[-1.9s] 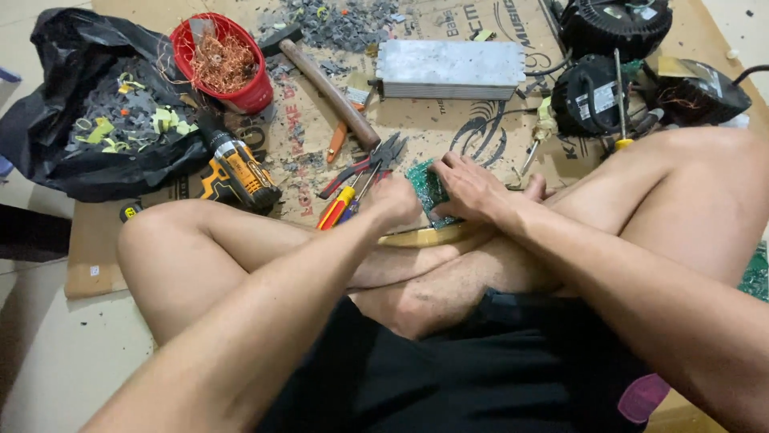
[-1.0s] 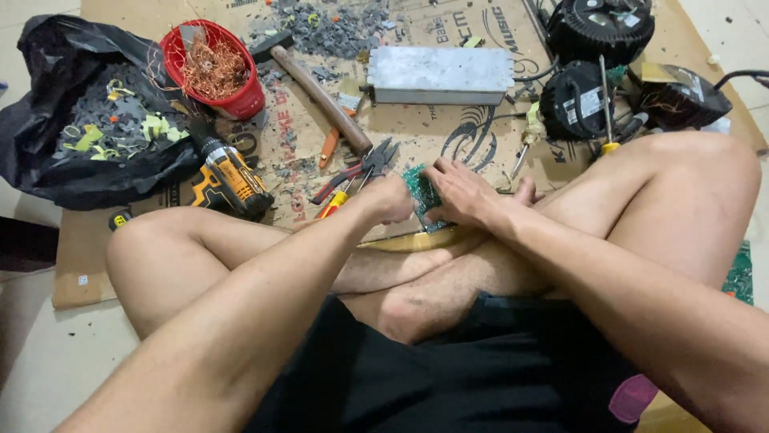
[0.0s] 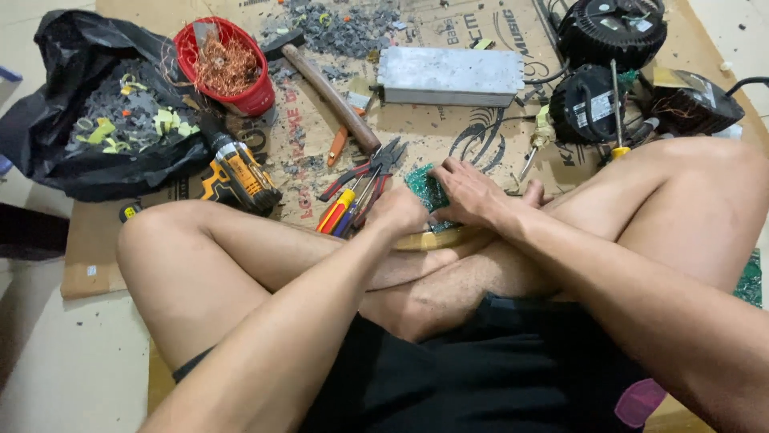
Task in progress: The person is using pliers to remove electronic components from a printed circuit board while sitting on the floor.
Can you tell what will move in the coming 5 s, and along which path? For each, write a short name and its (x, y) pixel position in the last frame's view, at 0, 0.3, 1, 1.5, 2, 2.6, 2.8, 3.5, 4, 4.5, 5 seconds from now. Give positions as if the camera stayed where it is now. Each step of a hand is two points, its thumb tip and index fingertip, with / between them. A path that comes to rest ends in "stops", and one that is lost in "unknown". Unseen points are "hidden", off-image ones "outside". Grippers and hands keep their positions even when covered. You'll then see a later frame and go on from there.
flat hand tool with orange-brown handle: (335, 243) (336, 251) (322, 236) (323, 233) (322, 231) (318, 229) (316, 222) (316, 221) (317, 213) (358, 237) (397, 260)
left hand: (413, 209)/(408, 212) (413, 212)/(401, 213) (398, 209)/(399, 213) (400, 205)/(403, 215) (399, 206)/(402, 212) (397, 206)/(399, 214) (397, 206)/(399, 214) (403, 198)/(398, 209) (399, 205)/(395, 210) (420, 207)/(398, 199) (417, 218)/(417, 217)

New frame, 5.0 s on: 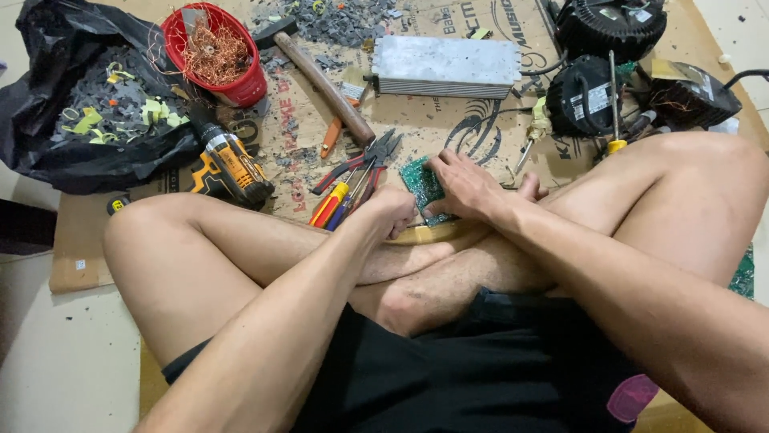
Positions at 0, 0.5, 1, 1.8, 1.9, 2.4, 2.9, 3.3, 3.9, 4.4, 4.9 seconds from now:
flat hand tool with orange-brown handle: (393, 256) (429, 277) (441, 279) (387, 271) (386, 264) (391, 272) (366, 256) (344, 243) (310, 221) (299, 205) (303, 200)
left hand: (413, 213)/(413, 212) (424, 208)/(422, 206) (416, 198)/(436, 209) (411, 205)/(422, 210) (410, 205)/(419, 210) (405, 201)/(412, 204) (407, 200)/(403, 200) (405, 182)/(404, 190) (386, 193)/(386, 195) (379, 193)/(378, 193) (387, 192)/(383, 196)
right hand: (427, 215)/(430, 168) (432, 212)/(430, 165) (436, 213)/(430, 172) (428, 203)/(428, 168) (431, 196)/(430, 168) (432, 203)/(424, 167) stops

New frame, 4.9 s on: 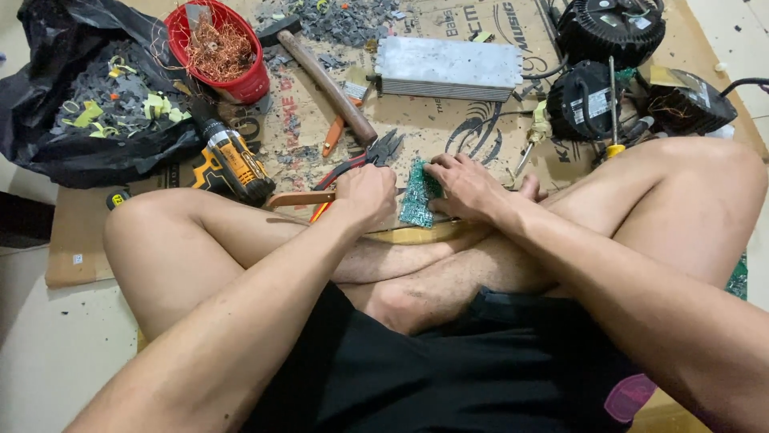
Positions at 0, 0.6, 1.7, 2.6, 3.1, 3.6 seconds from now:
flat hand tool with orange-brown handle: (304, 198) (319, 164) (324, 196) (327, 230) (327, 195) (303, 221)
left hand: (388, 192)/(383, 196) (390, 183)/(388, 187) (397, 187)/(393, 191) (394, 191)/(394, 196) (398, 186)/(398, 189) (384, 202)/(382, 199)
right hand: (431, 205)/(424, 168) (432, 206)/(424, 170) (434, 206)/(425, 170) (433, 204)/(424, 169) (433, 207)/(425, 170) (441, 186)/(453, 160)

